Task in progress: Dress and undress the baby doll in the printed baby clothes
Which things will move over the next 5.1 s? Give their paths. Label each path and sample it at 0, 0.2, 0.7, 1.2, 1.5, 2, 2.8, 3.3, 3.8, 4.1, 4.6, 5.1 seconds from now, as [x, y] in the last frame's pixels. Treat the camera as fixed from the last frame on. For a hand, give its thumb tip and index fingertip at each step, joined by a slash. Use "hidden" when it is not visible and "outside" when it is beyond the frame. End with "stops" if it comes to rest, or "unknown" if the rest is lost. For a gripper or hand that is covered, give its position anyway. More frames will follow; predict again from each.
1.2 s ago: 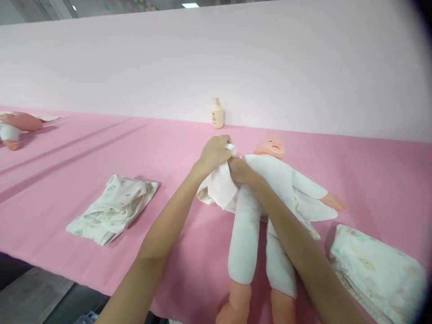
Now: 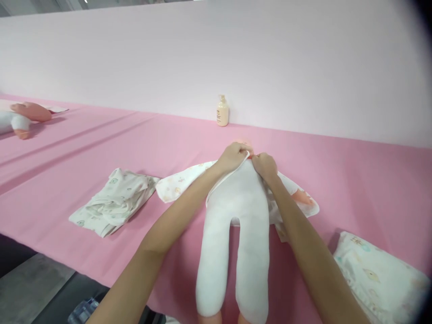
printed baby wrap shirt: [215, 176] [214, 175] [223, 174] [231, 172] [237, 170] [223, 195] [231, 187] [228, 184] [229, 166] [230, 192] [229, 168] [230, 174]

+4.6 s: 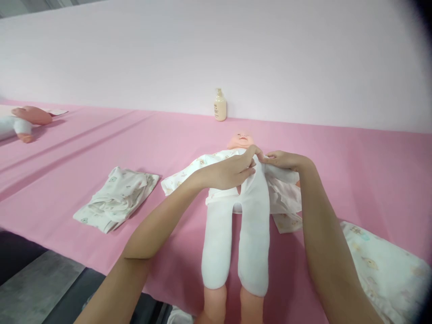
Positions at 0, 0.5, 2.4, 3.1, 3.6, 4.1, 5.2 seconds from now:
baby doll with white cloth body: [243, 189] [243, 189] [237, 192] [234, 194] stops
printed baby wrap shirt: [224, 162] [228, 169] [224, 170] [263, 176] [234, 174] [239, 165] [235, 187]
left hand: [256, 170]/[264, 164] [272, 185]/[272, 178] [288, 163]/[284, 132] [266, 156]/[266, 146] [232, 171]/[245, 143] [255, 138]/[254, 125] [211, 149]/[217, 141]
right hand: [258, 162]/[264, 167] [269, 170]/[267, 165] [290, 136]/[284, 141] [293, 134]/[296, 114] [245, 154]/[230, 140] [225, 182]/[206, 183] [229, 173]/[210, 167]

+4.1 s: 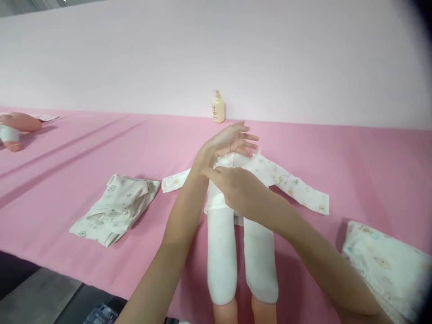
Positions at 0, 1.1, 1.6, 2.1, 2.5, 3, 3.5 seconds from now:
baby doll with white cloth body: [240, 198] [240, 198] [242, 198] [244, 178] stops
printed baby wrap shirt: [246, 169] [243, 192] [243, 183] [245, 162] [244, 168] [245, 165] [271, 170]
left hand: [259, 140]/[256, 126] [213, 152]/[218, 143] [213, 173]/[224, 161] [220, 150]/[227, 142] [247, 144]/[244, 146] [236, 140]/[235, 139] [208, 142]/[210, 138]
right hand: [233, 187]/[213, 188] [236, 178]/[216, 172] [273, 181]/[264, 170] [274, 160]/[271, 155] [246, 157]/[245, 153] [252, 152]/[252, 153] [285, 144]/[283, 138]

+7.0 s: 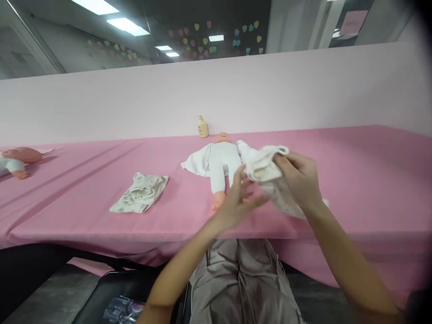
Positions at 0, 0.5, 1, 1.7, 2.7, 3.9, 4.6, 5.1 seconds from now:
baby pants with orange print: [277, 178] [241, 132] [237, 175] [231, 195] [230, 194] [238, 191] stops
left hand: [268, 197]/[253, 166] [210, 107]/[214, 108] [214, 139]/[212, 133] [227, 169]/[222, 171] [224, 166]/[226, 168] [223, 166]/[230, 169] [225, 168]/[232, 170] [229, 177]/[232, 173]

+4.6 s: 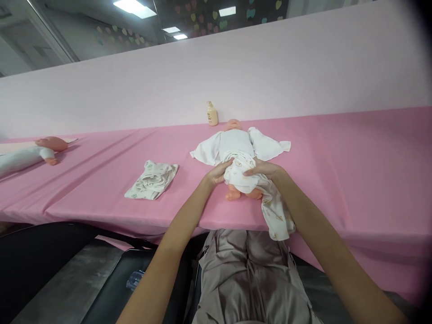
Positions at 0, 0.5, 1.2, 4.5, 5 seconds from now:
baby pants with orange print: [251, 182] [252, 180] [254, 182] [239, 179] [244, 187]
left hand: [236, 158]/[243, 159] [240, 168]/[243, 163] [236, 169]/[242, 162] unknown
right hand: [243, 177]/[237, 165] [246, 160]/[244, 162] [246, 174]/[238, 162] [224, 186]/[218, 187] [225, 174]/[222, 162]

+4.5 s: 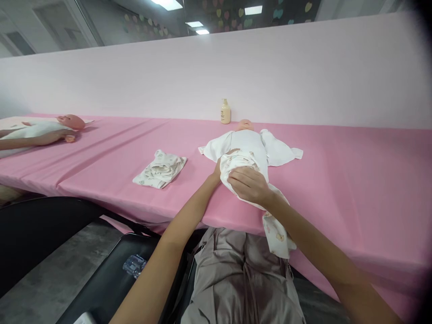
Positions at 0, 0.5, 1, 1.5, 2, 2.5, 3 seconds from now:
baby pants with orange print: [248, 180] [251, 189] [253, 192] [253, 190] [258, 190] [252, 192] [251, 190]
right hand: [232, 185]/[226, 186] [234, 173]/[232, 161] [241, 183]/[233, 162] [246, 172]/[240, 166] [253, 156]/[251, 157] [252, 157]/[253, 160] [245, 172]/[246, 165]

